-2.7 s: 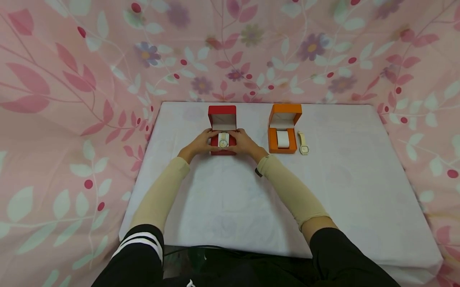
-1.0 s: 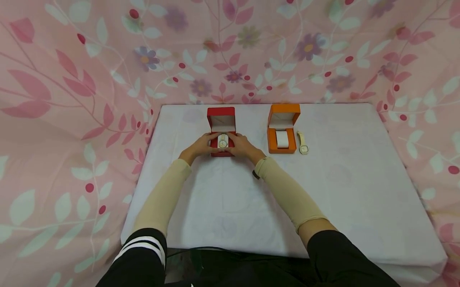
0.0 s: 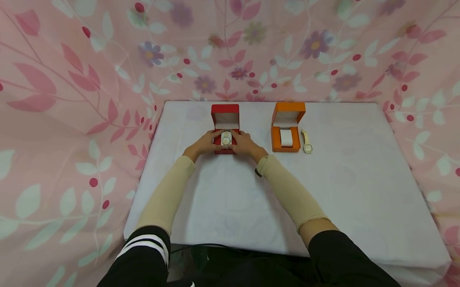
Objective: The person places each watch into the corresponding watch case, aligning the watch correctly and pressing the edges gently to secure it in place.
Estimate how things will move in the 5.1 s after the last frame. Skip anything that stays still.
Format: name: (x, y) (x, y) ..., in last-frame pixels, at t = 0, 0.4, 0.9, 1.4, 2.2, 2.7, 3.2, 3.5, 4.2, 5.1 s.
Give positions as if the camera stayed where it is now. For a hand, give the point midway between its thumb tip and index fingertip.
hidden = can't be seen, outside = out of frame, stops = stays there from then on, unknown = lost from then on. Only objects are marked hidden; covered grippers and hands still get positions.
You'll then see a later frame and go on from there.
left hand: (224, 139) (224, 139) (224, 139) (222, 138) (207, 121) (207, 100) (214, 102) (214, 104) stops
right hand: (227, 138) (227, 137) (228, 137) (228, 137) (241, 128) (241, 104) (234, 103) stops

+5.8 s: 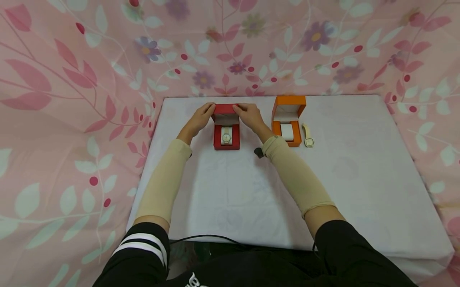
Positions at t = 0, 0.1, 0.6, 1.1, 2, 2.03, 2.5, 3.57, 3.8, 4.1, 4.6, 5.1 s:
left hand: (214, 104) (214, 105) (214, 108) (216, 113) (216, 119) (216, 119) (216, 123) (218, 134) stops
right hand: (232, 103) (232, 104) (232, 106) (233, 111) (233, 118) (233, 118) (234, 122) (233, 134) stops

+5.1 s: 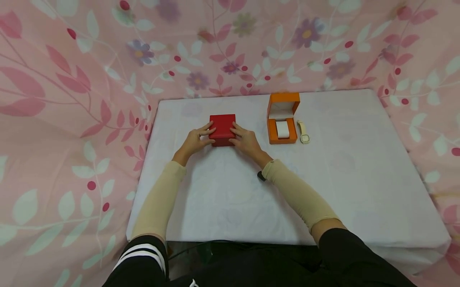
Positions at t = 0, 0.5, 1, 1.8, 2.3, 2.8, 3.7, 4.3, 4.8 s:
left hand: (214, 134) (213, 134) (215, 131) (203, 135) (201, 140) (235, 145) (284, 132) stops
right hand: (228, 133) (228, 133) (226, 139) (279, 143) (304, 144) (312, 143) (312, 142) (312, 143) (306, 137)

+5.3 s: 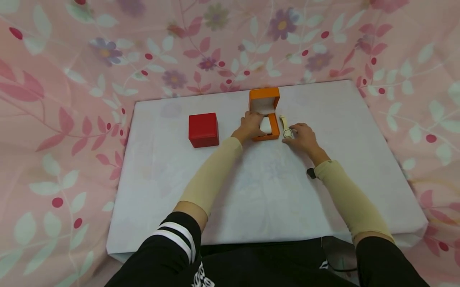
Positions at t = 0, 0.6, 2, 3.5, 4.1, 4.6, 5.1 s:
white watch cushion: (264, 125) (265, 126) (264, 125) (261, 128) (250, 135) (246, 140) (249, 140)
square-faced cream watch: (287, 131) (288, 131) (289, 129) (294, 129) (298, 130) (298, 127) (295, 126)
left hand: (264, 127) (266, 127) (266, 127) (262, 128) (250, 136) (246, 140) (248, 140)
right hand: (286, 135) (287, 135) (288, 133) (292, 131) (296, 131) (296, 128) (292, 127)

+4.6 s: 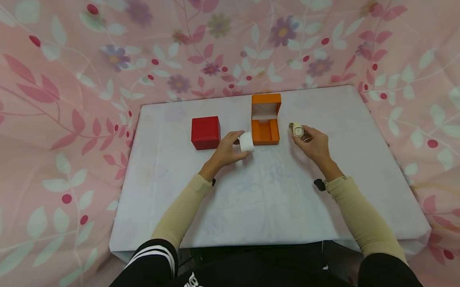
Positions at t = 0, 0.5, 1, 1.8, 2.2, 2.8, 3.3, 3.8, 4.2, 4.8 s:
white watch cushion: (246, 142) (248, 142) (251, 142) (256, 141) (254, 141) stops
square-faced cream watch: (298, 131) (294, 129) (286, 131) (272, 133) (269, 136) (264, 140) (262, 143) (261, 144) stops
right hand: (296, 132) (292, 130) (284, 132) (270, 135) (266, 139) (262, 143) (260, 145) (259, 147) stops

